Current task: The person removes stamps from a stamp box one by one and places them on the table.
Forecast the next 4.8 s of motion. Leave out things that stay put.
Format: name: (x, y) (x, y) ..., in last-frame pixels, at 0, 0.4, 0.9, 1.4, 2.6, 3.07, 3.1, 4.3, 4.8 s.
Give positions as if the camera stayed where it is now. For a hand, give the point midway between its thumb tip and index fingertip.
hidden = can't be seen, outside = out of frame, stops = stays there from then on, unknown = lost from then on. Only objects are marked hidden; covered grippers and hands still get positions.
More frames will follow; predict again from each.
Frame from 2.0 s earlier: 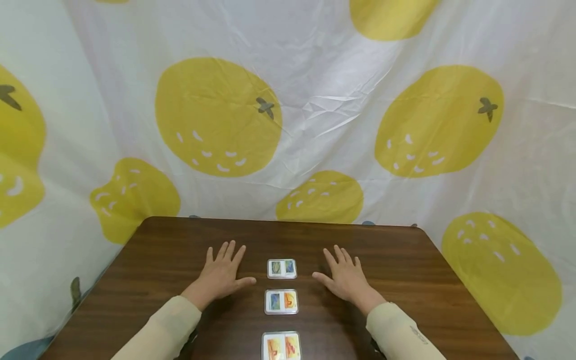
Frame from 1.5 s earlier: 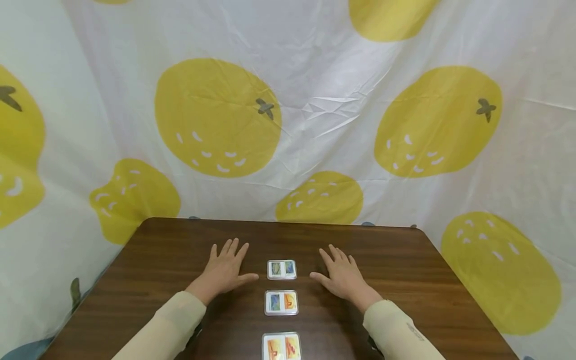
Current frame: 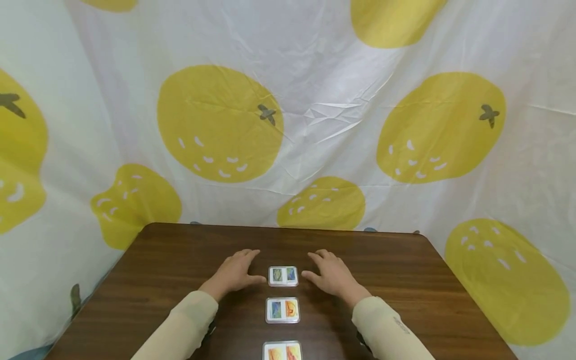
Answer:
left hand: (267, 260) (268, 260) (271, 262) (276, 264) (279, 271) stops
right hand: (308, 258) (304, 258) (300, 262) (301, 265) (295, 272) stops

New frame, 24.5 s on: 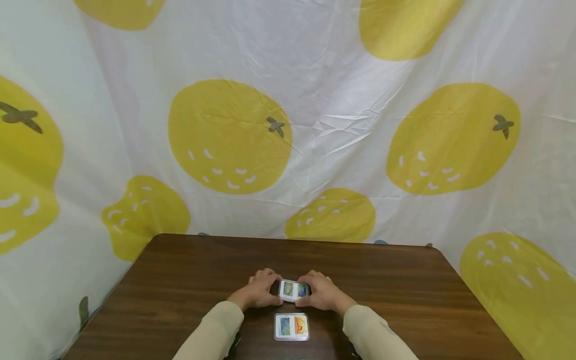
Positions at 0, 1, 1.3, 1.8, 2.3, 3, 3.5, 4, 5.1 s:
clear plastic box lid: (294, 290) (296, 289) (298, 287) (312, 284) (341, 282) (363, 291) (367, 294) stops
right hand: (299, 287) (301, 285) (305, 282) (317, 281) (344, 277) (364, 287) (368, 289) (362, 278) (316, 269)

